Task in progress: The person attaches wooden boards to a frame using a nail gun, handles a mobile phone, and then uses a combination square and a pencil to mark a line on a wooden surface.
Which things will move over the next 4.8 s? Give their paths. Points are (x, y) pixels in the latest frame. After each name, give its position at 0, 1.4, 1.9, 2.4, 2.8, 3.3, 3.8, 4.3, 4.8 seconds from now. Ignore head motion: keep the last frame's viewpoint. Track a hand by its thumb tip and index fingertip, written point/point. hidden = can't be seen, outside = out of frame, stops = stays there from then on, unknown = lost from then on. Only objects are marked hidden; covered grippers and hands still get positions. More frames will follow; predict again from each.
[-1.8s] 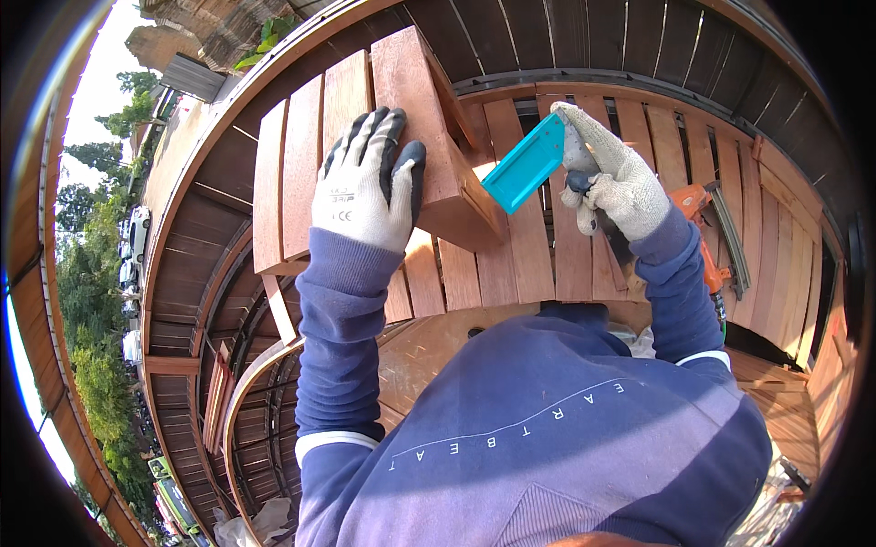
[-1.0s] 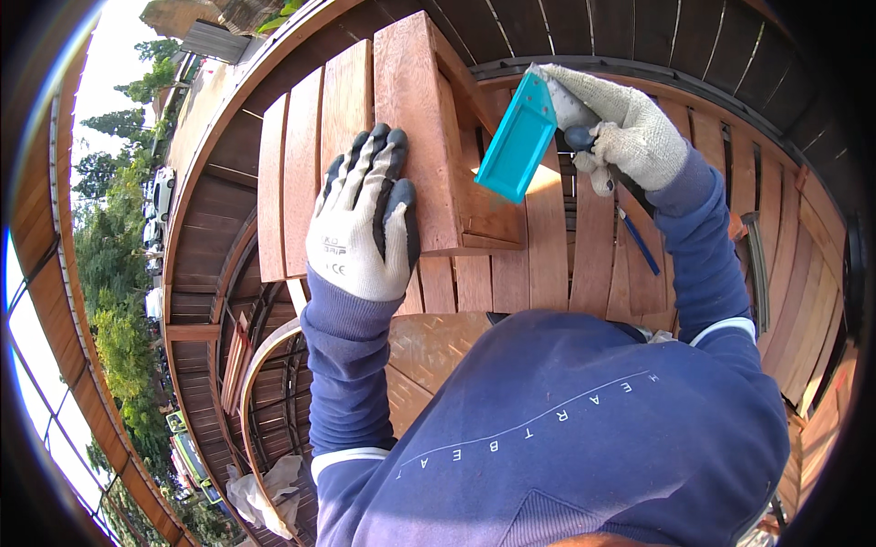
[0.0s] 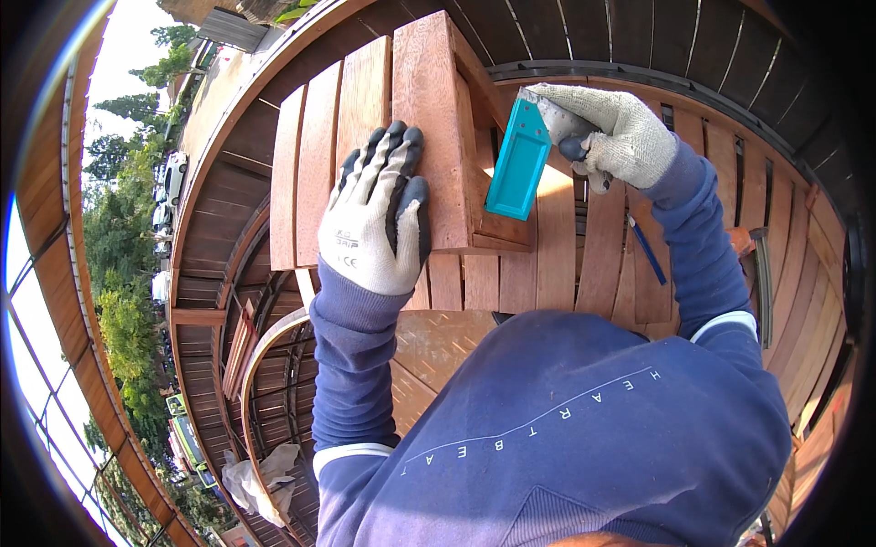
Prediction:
try square with teal handle: (532, 138) (536, 46) outside (593, 57) (645, 108) (642, 114) (604, 73) (661, 185) (668, 180)
slatted wooden stool: (390, 155) (340, 198) (358, 202) (355, 203) (360, 196) (354, 198) (351, 202) (347, 190) (370, 176)
left hand: (408, 188)/(411, 140) (428, 181)/(411, 139) (444, 160)/(430, 130) (450, 155)/(439, 132) (451, 158)/(435, 130) (449, 163)/(436, 130) (444, 166)/(430, 134) (431, 174)/(417, 132) (433, 189)/(416, 136)
right hand: (596, 143)/(546, 84) (534, 18)/(516, 18) (539, 21)/(516, 13) (571, 104)/(546, 85) (582, 137)/(558, 112) (568, 142)/(550, 116) (560, 133)/(536, 115) (561, 212)/(539, 167) (538, 204)/(518, 177)

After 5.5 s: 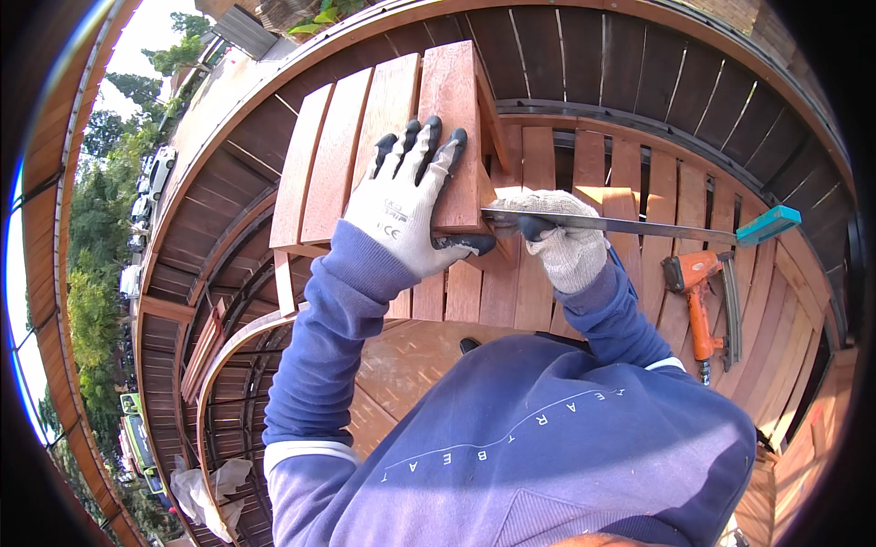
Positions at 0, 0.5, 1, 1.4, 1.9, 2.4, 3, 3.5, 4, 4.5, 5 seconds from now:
try square with teal handle: (650, 228) (642, 284) (613, 174) (595, 146) (639, 195) (658, 238) (595, 337) (649, 228) (603, 151) (642, 219) (627, 340)
left hand: (475, 238)/(460, 132) (476, 236)/(459, 131) (485, 244)/(459, 132) (485, 237)/(461, 136) (474, 242)/(462, 150) (467, 236)/(463, 153) (470, 234)/(464, 151) (492, 237)/(465, 152) (494, 216)/(464, 153) (486, 239)/(462, 152) (484, 234)/(463, 151)
right hand: (528, 226)/(516, 203) (532, 236)/(523, 210) (524, 217)/(510, 192) (524, 210)/(501, 185) (547, 213)/(535, 197) (528, 226)/(510, 198) (512, 252)/(512, 218) (532, 237)/(520, 203) (521, 215)/(503, 187) (527, 225)/(511, 198) (520, 247)/(514, 216)

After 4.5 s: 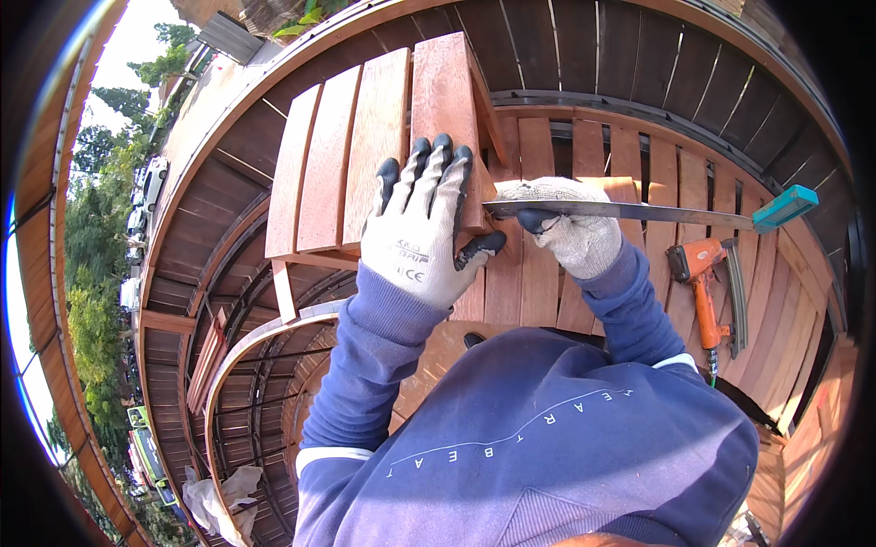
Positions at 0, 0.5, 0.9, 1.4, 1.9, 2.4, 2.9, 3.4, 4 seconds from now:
try square with teal handle: (650, 212) (638, 336) (653, 211) (587, 123) (653, 205) (610, 325) (652, 233) (567, 106) (649, 192)
left hand: (489, 238)/(462, 149) (487, 233)/(462, 148) (487, 229)/(461, 150) (490, 203)/(460, 144) (489, 221)/(460, 140) unknown
right hand: (532, 222)/(514, 194) (525, 245)/(519, 213) (536, 230)/(519, 202) (528, 194)/(498, 179) (531, 212)/(515, 180) (516, 237)/(514, 202) (534, 217)/(520, 192) (521, 183)/(492, 172) (527, 190)/(511, 168)

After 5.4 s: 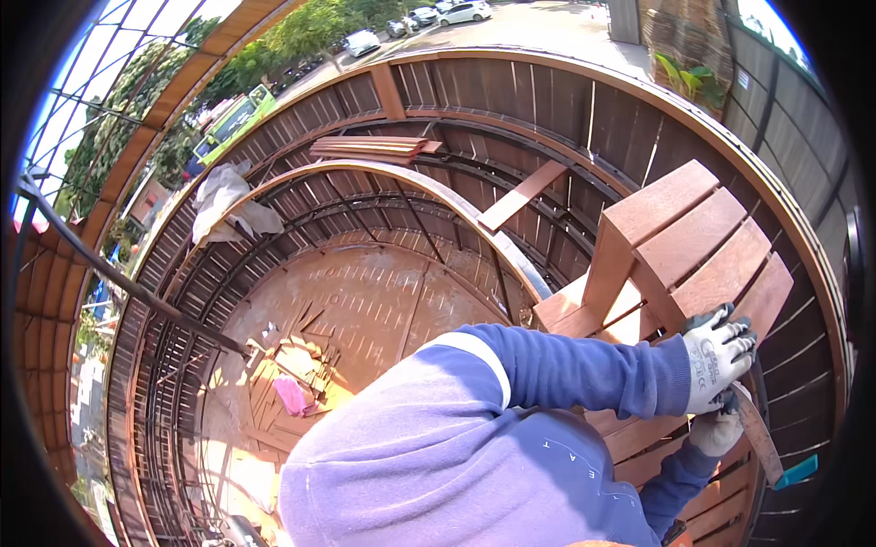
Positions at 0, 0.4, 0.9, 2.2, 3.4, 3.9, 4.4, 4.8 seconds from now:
try square with teal handle: (760, 438) (770, 389) (774, 400) (754, 392) (687, 510) (718, 505) (680, 479) (674, 480)
slatted wooden stool: (684, 267) (659, 244) (658, 242) (655, 246) (709, 273) (689, 264) (661, 260) (673, 264)
left hand: (719, 397)/(745, 355) (716, 373)/(739, 323) (710, 375)/(742, 326) (715, 373)/(743, 324) (697, 368)/(743, 324) (721, 349)/(737, 323) (633, 328)/(646, 292) (598, 260)/(605, 224)
right hand: (731, 410)/(733, 377) (734, 367)/(733, 347) (736, 372)/(743, 351) (728, 395)/(735, 380) (702, 418)/(715, 400) (669, 470)/(673, 459) (646, 470)/(641, 469) (641, 471)/(637, 469)

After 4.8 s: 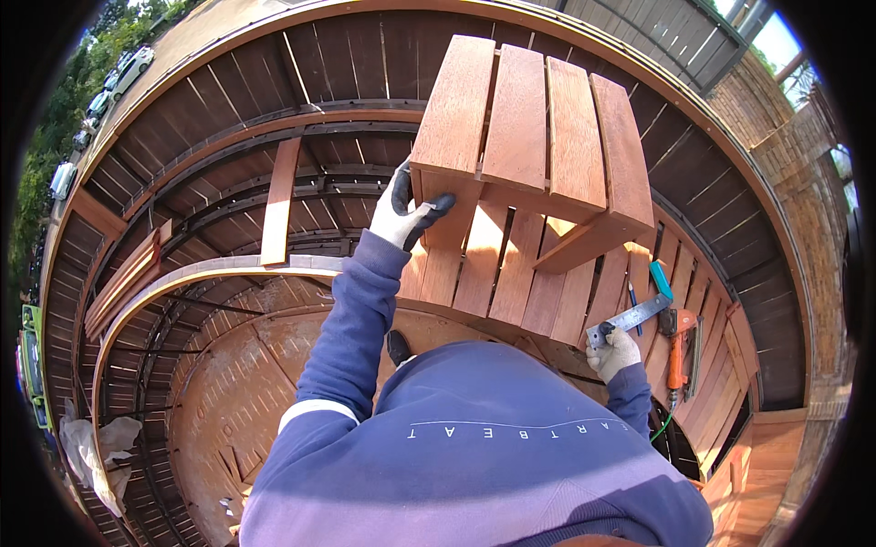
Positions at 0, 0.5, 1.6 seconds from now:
try square with teal handle: (637, 315) (631, 318) (605, 327)
left hand: (451, 201)/(428, 157) (475, 248)/(462, 194) (461, 97)/(472, 102)
right hand: (607, 331)/(601, 332) (612, 352)/(607, 348) (649, 171)/(642, 157)

